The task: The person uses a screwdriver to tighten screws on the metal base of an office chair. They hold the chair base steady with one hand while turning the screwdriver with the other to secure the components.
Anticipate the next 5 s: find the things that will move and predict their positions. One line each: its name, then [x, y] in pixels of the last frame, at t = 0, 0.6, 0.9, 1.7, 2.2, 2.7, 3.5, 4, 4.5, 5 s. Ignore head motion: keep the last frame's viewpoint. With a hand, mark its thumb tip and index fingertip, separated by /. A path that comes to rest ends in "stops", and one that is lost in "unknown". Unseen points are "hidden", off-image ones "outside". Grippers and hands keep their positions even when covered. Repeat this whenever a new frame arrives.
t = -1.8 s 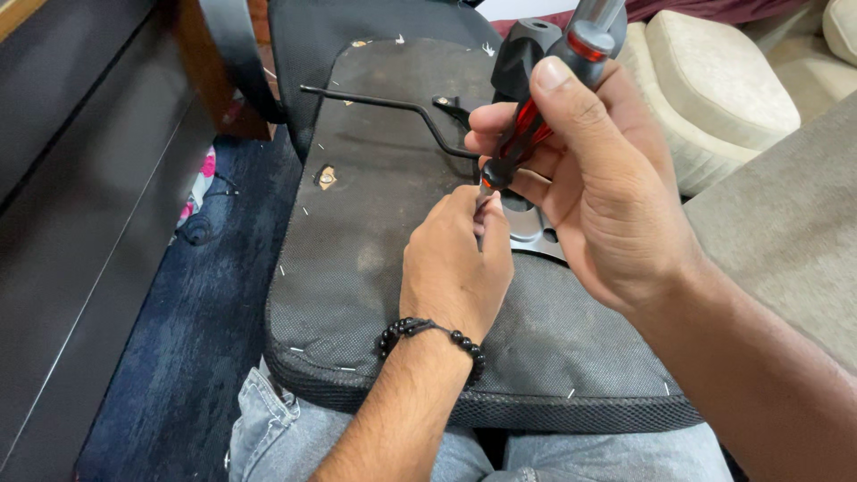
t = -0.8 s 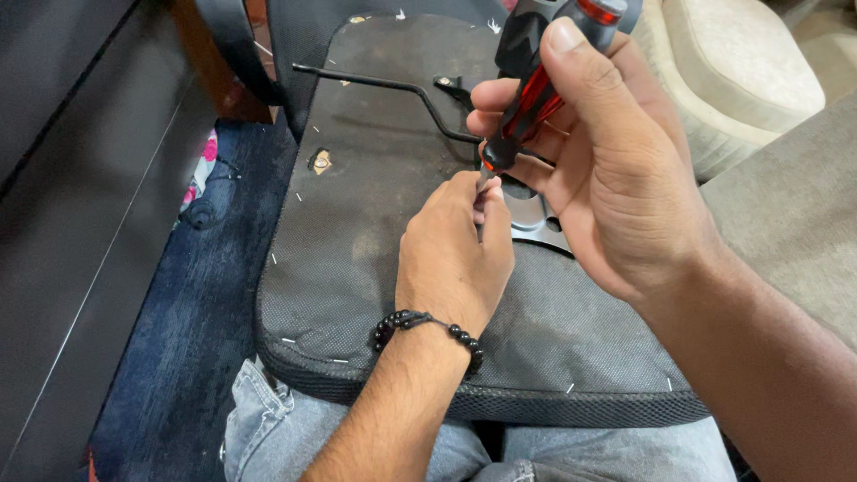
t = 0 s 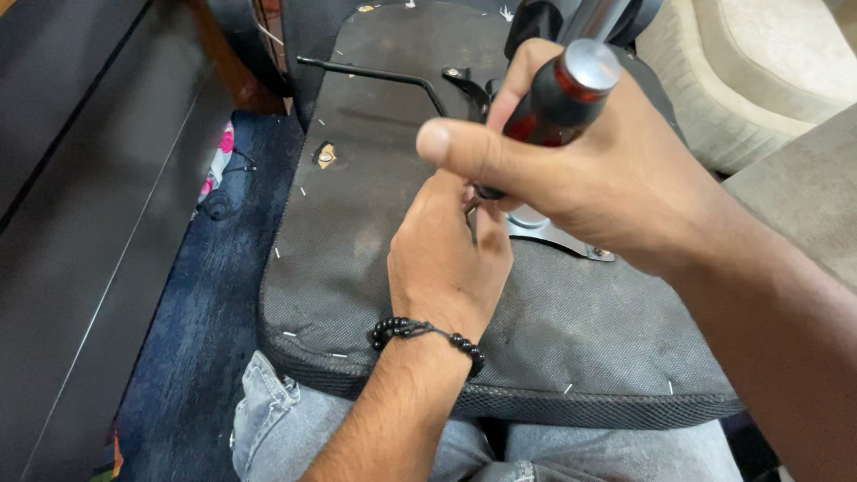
red and black screwdriver: [536, 127] [532, 135] [518, 130] [544, 129] [536, 120] [536, 118] [539, 129] [542, 130] [540, 131] [535, 118]
left hand: [488, 199]/[475, 179] [483, 190]/[481, 187] stops
right hand: [438, 150]/[493, 149] [461, 175]/[490, 147] [445, 150]/[473, 153] [485, 123]/[475, 160] [492, 100]/[466, 134] [491, 104]/[462, 135] [505, 88]/[490, 105] [516, 82]/[487, 105] [518, 89]/[491, 109] [516, 86]/[551, 56]

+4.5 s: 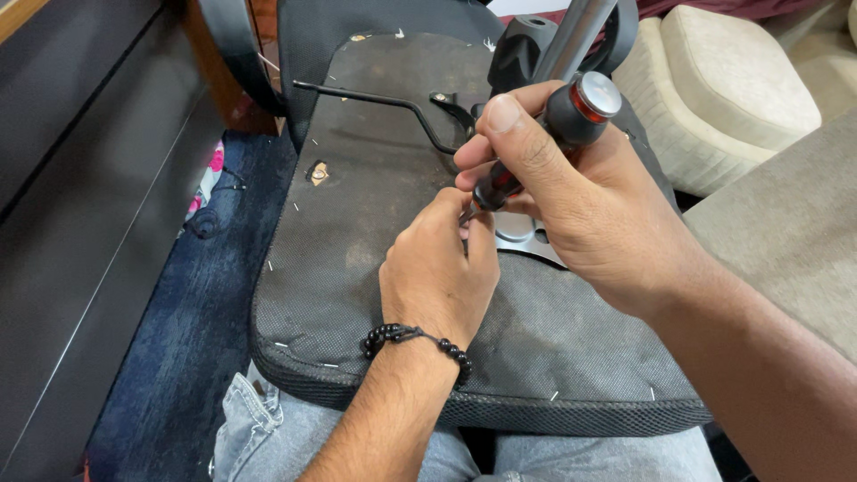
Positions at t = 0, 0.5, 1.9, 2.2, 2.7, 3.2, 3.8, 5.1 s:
red and black screwdriver: [532, 151] [527, 139] [535, 127] [527, 112] [490, 121] [540, 136] [490, 110] [497, 119]
right hand: [511, 113]/[486, 130] [509, 110]/[542, 83] [580, 53]/[578, 13] [574, 59]/[534, 65] [527, 24]/[466, 27] [550, 25]/[565, 39] [547, 16]/[492, 31] outside/[498, 53]

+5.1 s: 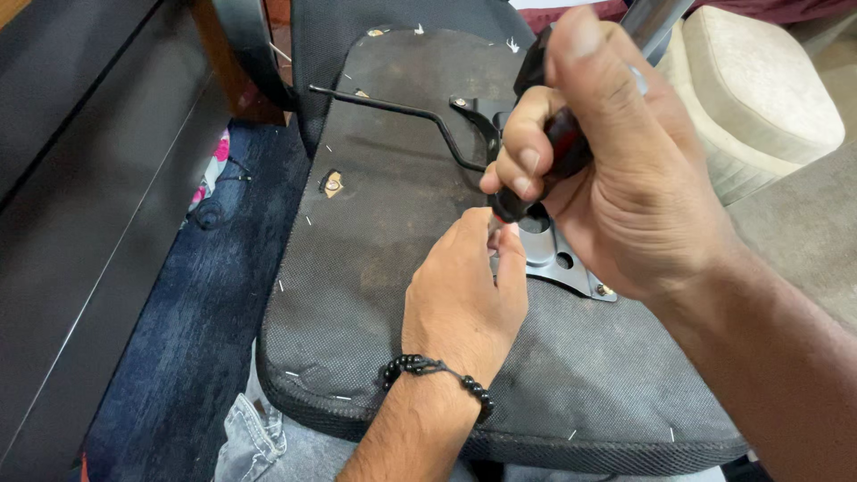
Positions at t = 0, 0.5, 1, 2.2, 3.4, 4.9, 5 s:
red and black screwdriver: [546, 161] [529, 156] [534, 156] [511, 153] [520, 173] [566, 155] [554, 154]
right hand: [594, 17]/[550, 88] [611, 55]/[528, 87] [573, 65]/[512, 42] [554, 58]/[530, 57] [491, 129]/[515, 136] [645, 39]/[556, 191] [622, 39]/[541, 165]

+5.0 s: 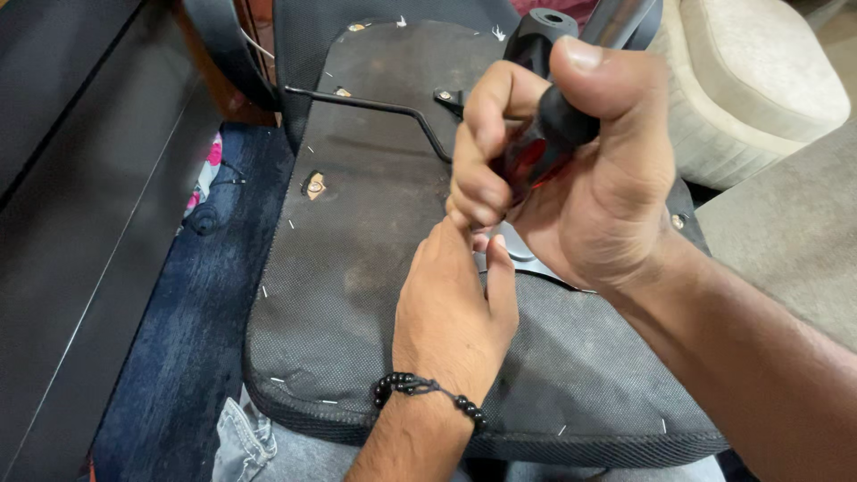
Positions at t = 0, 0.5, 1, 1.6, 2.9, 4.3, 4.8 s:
red and black screwdriver: [532, 157] [522, 139] [533, 161] [521, 165] [566, 154] [558, 152] [503, 146]
left hand: [501, 243]/[474, 236] [498, 243]/[477, 233] [491, 251]/[464, 222] [492, 228]/[459, 249] [571, 144]/[551, 117] [527, 122]/[589, 137] [552, 132]/[477, 142]
right hand: [594, 33]/[520, 167] outside/[530, 139] [565, 60]/[523, 93] [514, 49]/[486, 92] outside outside [594, 29]/[546, 34]

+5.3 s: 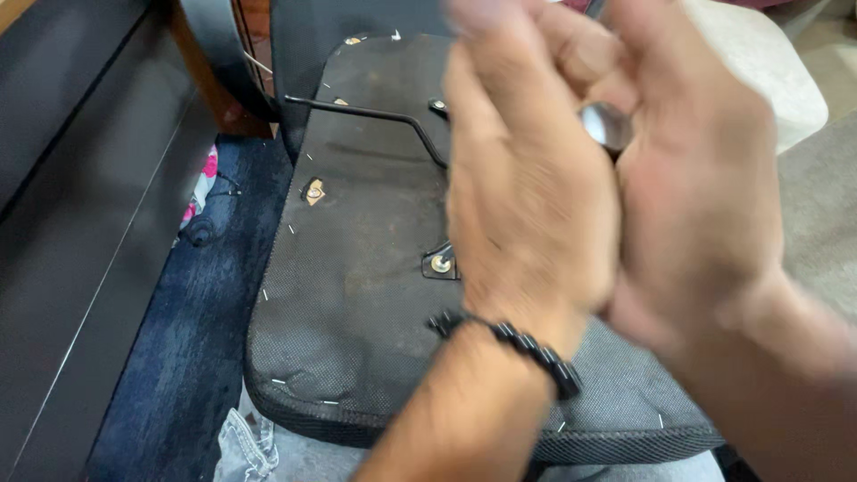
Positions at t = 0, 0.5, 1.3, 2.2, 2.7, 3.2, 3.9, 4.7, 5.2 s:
red and black screwdriver: [569, 161] [555, 162] [549, 136] [567, 181] [496, 157] [544, 195] [558, 174] [517, 163] [528, 173]
left hand: [475, 29]/[553, 90] [637, 155]/[560, 141] [526, 177]/[516, 115] [467, 254]/[468, 239] [452, 259]/[457, 254] [458, 264]/[461, 257] [469, 259]/[459, 251] stops
right hand: [606, 34]/[550, 67] outside/[563, 17] [560, 160]/[526, 89] [513, 231]/[508, 197] [471, 229]/[450, 227] [465, 250]/[460, 237] [490, 227]/[515, 213] [480, 234]/[479, 219] [480, 233]/[481, 220]

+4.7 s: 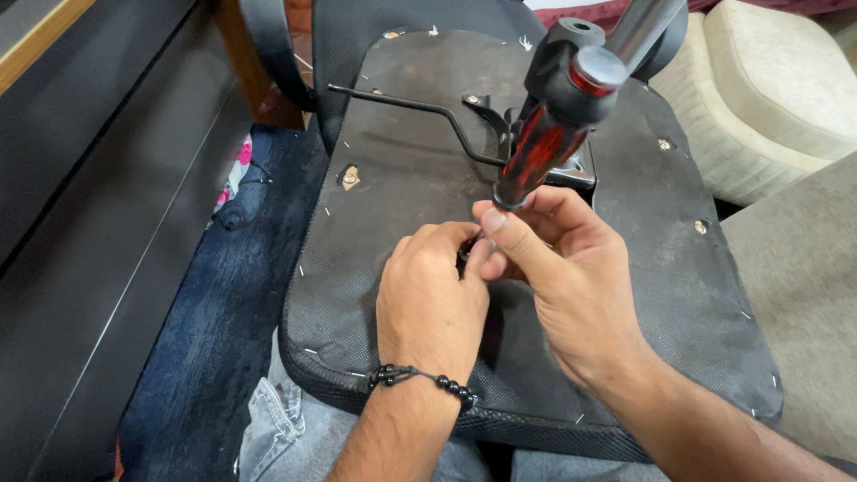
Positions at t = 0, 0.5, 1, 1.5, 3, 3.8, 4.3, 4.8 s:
red and black screwdriver: [538, 154] [550, 164] [558, 142] [547, 142] [573, 165] [561, 152] [566, 162] [502, 121]
left hand: [488, 242]/[477, 237] [489, 248]/[476, 240] [492, 242]/[471, 245] [495, 241]/[469, 246] [506, 236]/[469, 240] [509, 224]/[471, 233] [504, 238]/[501, 213] [497, 212]/[472, 228]
right hand: [500, 224]/[499, 209] [500, 222]/[501, 211] [527, 179]/[562, 143] [536, 157]/[558, 117] [648, 40]/[630, 56] [672, 77]/[631, 68] [626, 19]/[604, 144] [584, 40]/[559, 35]

